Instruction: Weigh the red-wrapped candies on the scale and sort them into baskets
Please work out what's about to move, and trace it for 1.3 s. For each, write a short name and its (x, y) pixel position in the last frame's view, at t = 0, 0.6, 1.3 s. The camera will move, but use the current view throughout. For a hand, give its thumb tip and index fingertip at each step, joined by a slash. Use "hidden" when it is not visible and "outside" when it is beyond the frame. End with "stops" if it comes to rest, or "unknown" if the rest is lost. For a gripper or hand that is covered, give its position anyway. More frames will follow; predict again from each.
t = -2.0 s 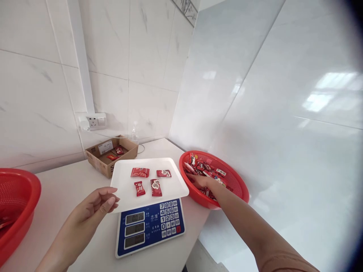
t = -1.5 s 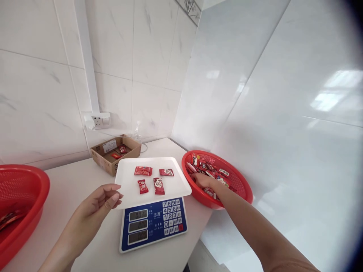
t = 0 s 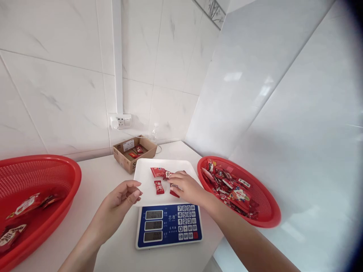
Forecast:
right hand: (171, 187)/(165, 185) (168, 192)/(163, 186) (161, 183)/(159, 170)

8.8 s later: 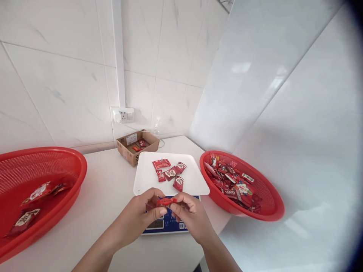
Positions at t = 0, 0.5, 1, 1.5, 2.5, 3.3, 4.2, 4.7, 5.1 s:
small red candy with white lettering: (161, 175) (161, 175) (161, 175) (161, 175) (161, 175) (161, 175) (161, 175) (153, 179) (158, 227)
small bright red candy: (165, 202) (161, 200) (166, 199) (186, 175) hidden (181, 175) stops
left hand: (166, 206)/(165, 206) (165, 203)/(164, 197) (164, 198)/(163, 200) (141, 180)/(142, 178) (136, 179)/(137, 176) (130, 177)/(131, 174) (129, 177)/(130, 173) (131, 178)/(132, 174) (160, 225)/(167, 214)
right hand: (169, 204)/(172, 209) (169, 199)/(165, 199) (173, 195)/(171, 200) (192, 174)/(188, 173) (172, 181)/(170, 173) (189, 184)/(186, 184) (170, 183)/(166, 180) (154, 184)/(149, 180) (161, 217)/(160, 195)

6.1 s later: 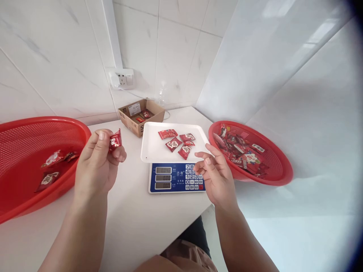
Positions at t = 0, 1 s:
small red candy with white lettering: (115, 141) (169, 152)
left hand: (107, 130)/(112, 138) (161, 157)/(162, 146)
right hand: (206, 158)/(205, 146) (174, 156)/(170, 156)

